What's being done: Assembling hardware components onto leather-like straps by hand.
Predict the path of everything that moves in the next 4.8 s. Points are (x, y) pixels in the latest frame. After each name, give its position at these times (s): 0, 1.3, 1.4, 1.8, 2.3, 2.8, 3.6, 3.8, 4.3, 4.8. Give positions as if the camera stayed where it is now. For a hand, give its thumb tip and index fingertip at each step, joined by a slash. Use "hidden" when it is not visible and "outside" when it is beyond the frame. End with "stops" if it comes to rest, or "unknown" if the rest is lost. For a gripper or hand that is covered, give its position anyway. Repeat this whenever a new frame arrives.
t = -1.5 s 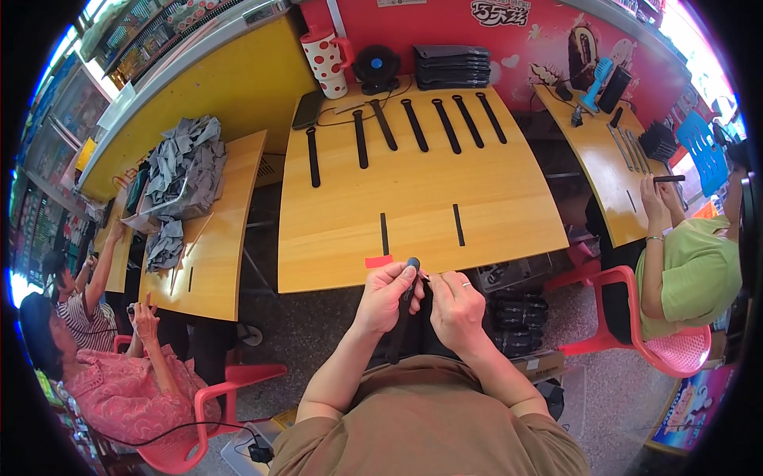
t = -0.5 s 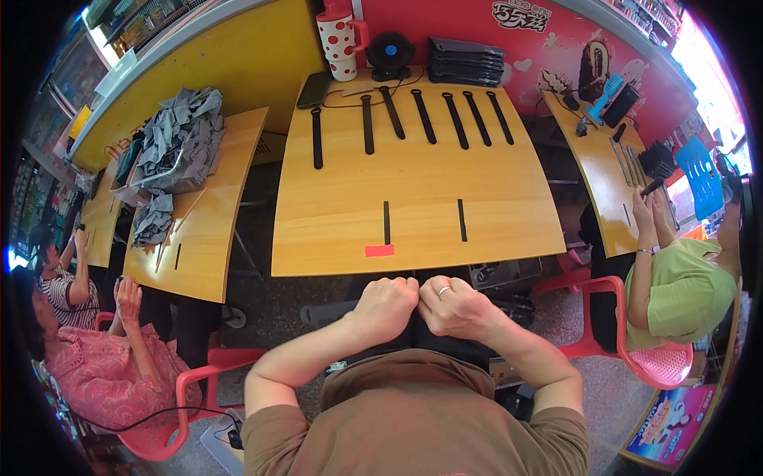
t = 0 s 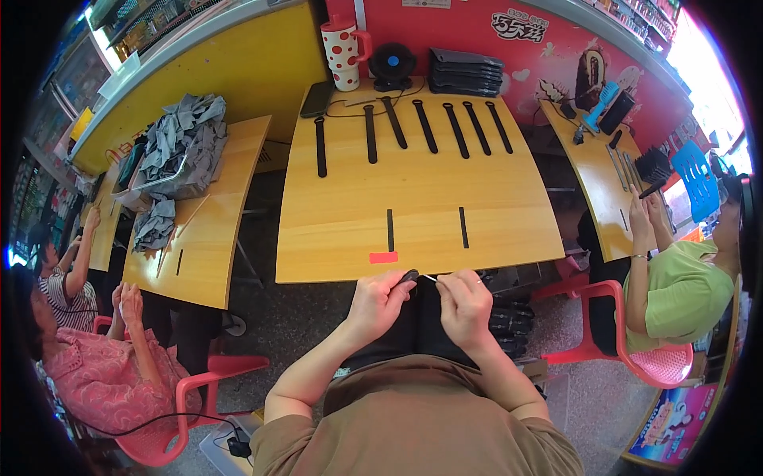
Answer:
black strap with white logo: (408, 277) (393, 306) (393, 303) (387, 308) (386, 313) (370, 306) (514, 203) (536, 186) (525, 206) (525, 206)
black strap with white logo: hidden hidden hidden hidden hidden hidden (253, 256) (313, 269) (369, 273) (359, 283)
thin metal pick tool: (429, 278) hidden hidden hidden (409, 301) (443, 281) (603, 216) hidden hidden hidden
left hand: (411, 284)/(412, 282) (417, 275)/(430, 276) (417, 273)/(429, 278) (412, 264)/(413, 283) (403, 291)/(415, 283) (370, 255)/(374, 264) (228, 189)/(241, 192) (313, 210)/(325, 209) (434, 317)/(449, 312) (433, 333)/(438, 322)
right hand: (444, 285)/(442, 279) (427, 286)/(437, 285) (428, 284)/(438, 284) (421, 288)/(430, 286) (419, 295)/(425, 294) (393, 315)/(397, 306) (611, 195)/(619, 195) (537, 228)/(539, 220) (480, 292)/(479, 281) (436, 333)/(436, 319)

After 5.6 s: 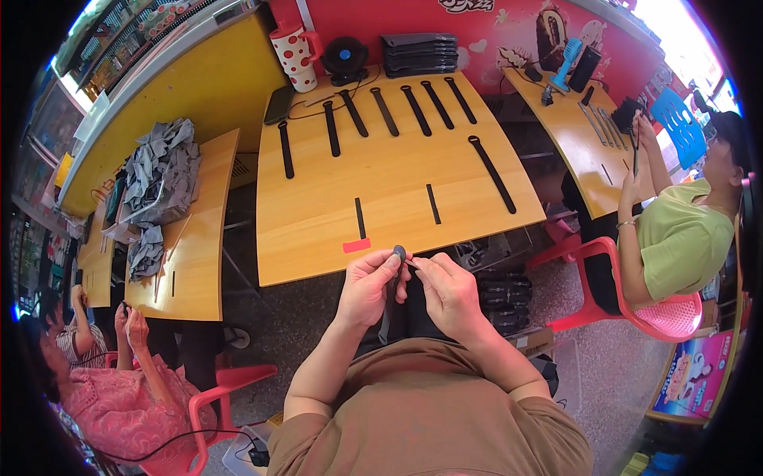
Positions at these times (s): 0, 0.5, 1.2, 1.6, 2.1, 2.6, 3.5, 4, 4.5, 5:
black strap with white logo: (390, 292) (391, 295) (396, 273) (400, 269) (311, 288) (317, 284) (403, 284) (394, 270) (371, 306) (368, 303)
thin metal pick tool: (411, 263) (414, 265) (413, 270) (414, 272) (398, 293) hidden hidden (401, 267) hidden hidden
left hand: (393, 256)/(408, 255) (395, 257)/(409, 260) (402, 269)/(408, 272) (405, 271)/(410, 272) (394, 297)/(385, 298) (389, 303)/(387, 301) (403, 288)/(403, 287) (395, 271)/(404, 266) (393, 268)/(401, 276) (387, 268)/(389, 279)
right hand: (422, 276)/(418, 261) (424, 272)/(420, 261) (428, 280)/(425, 261) (423, 282)/(420, 262) (424, 295)/(420, 284) (424, 311)/(426, 304) (426, 289)/(422, 277) (412, 285)/(414, 272) (406, 281)/(415, 281) (400, 287)/(402, 282)

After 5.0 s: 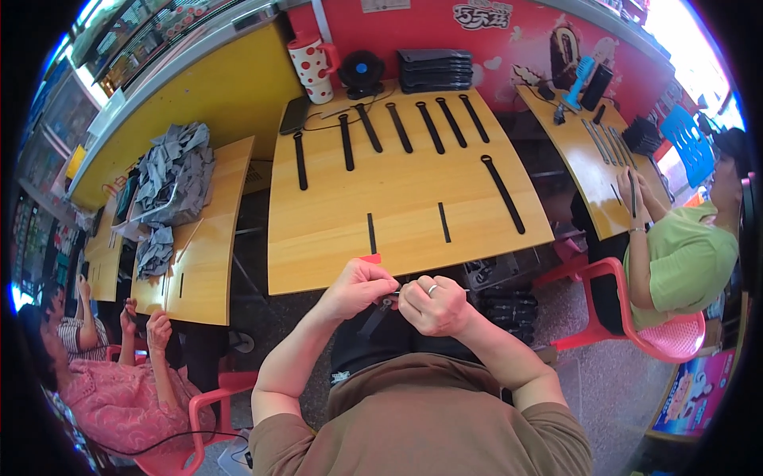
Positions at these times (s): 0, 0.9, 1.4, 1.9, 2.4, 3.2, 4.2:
black strap with white logo: (376, 317) (237, 193) (294, 242) stops
black strap with white logo: hidden (518, 294) (440, 312) (433, 310) (424, 303) (420, 267) (405, 222)
thin metal pick tool: hidden hidden hidden (496, 263) (495, 173) (478, 188) (478, 188)
left hand: (396, 283)/(397, 294) (224, 198)/(229, 196) (321, 277)/(313, 260) (410, 316)/(416, 320) (404, 314)/(410, 310) (376, 287)/(383, 281) (359, 235)/(359, 230)
right hand: (408, 302)/(410, 297) (566, 300)/(560, 308) (496, 318)/(506, 317) (504, 272)/(499, 273) (500, 184)/(500, 183) (459, 260)/(456, 257) (456, 215)/(455, 213)

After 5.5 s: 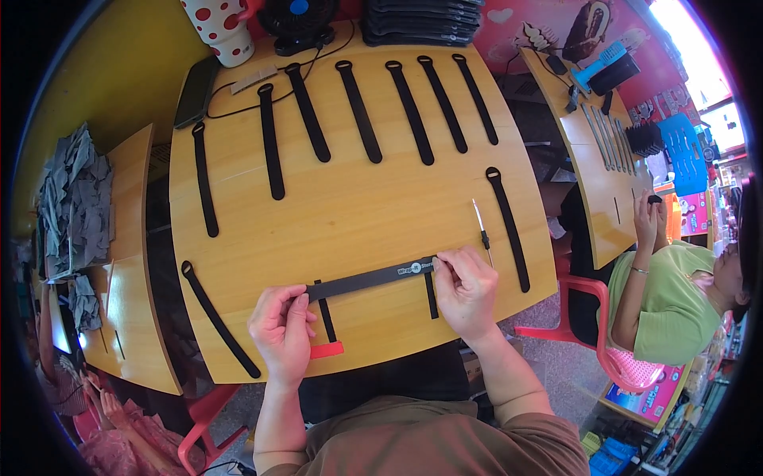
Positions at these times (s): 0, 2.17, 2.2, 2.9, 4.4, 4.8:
black strap with white logo: (218, 321) (218, 321) (218, 321) (231, 295) (375, 297) (370, 279)
left hand: (301, 298)/(304, 292) (341, 311)/(330, 292) (342, 311)/(330, 291) (194, 254)/(165, 249) (303, 312)/(297, 289) (300, 298)/(289, 274)
right hand: (441, 259)/(441, 259) (446, 252)/(444, 249) (446, 252)/(444, 248) (451, 248)/(449, 247) (453, 283)/(447, 272) (447, 263)/(452, 249)

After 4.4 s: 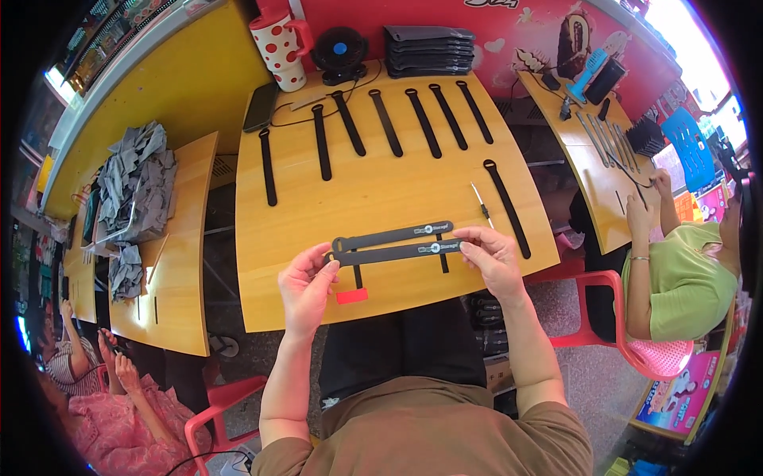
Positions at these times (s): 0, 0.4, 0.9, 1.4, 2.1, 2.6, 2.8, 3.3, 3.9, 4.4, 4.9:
black strap with white logo: (396, 252) (394, 243) (394, 245) (394, 245) (393, 245) (394, 244) (397, 243) (394, 244) (394, 241) (398, 234) (392, 238)
left hand: (337, 264)/(334, 246) (336, 258)/(329, 238) (337, 262)/(329, 243) (335, 263)/(329, 244) (336, 262)/(328, 244) (340, 260)/(332, 245) (344, 260)/(334, 244) (343, 261)/(330, 244) (332, 255)/(327, 240) (355, 271)/(348, 248) (327, 252)/(323, 240)
right hand: (460, 246)/(455, 236) (457, 237)/(460, 222) (460, 238)/(462, 220) (457, 240)/(459, 223) (455, 240)/(457, 223) (457, 238)/(459, 224) (461, 238)/(461, 226) (460, 237)/(460, 226) (462, 231)/(460, 228) (458, 221)/(460, 226) (514, 266)/(530, 245)

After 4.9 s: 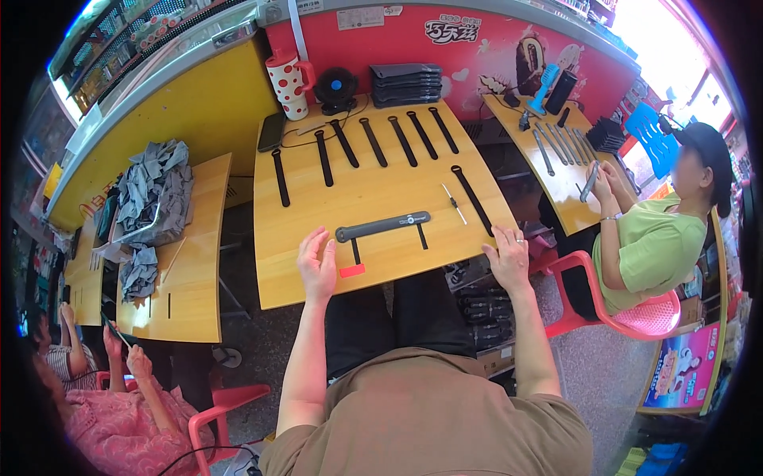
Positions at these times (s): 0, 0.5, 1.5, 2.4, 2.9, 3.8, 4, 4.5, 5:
black strap with white logo: (475, 201) (482, 208) (409, 268) (388, 242) stops
left hand: (331, 243)/(327, 234) (331, 242)/(328, 235) (371, 276)/(361, 250) (340, 254)/(336, 246) stops
right hand: (485, 247)/(496, 228) (497, 257)/(496, 247) (470, 260)/(469, 256) (435, 231)/(439, 226) stops

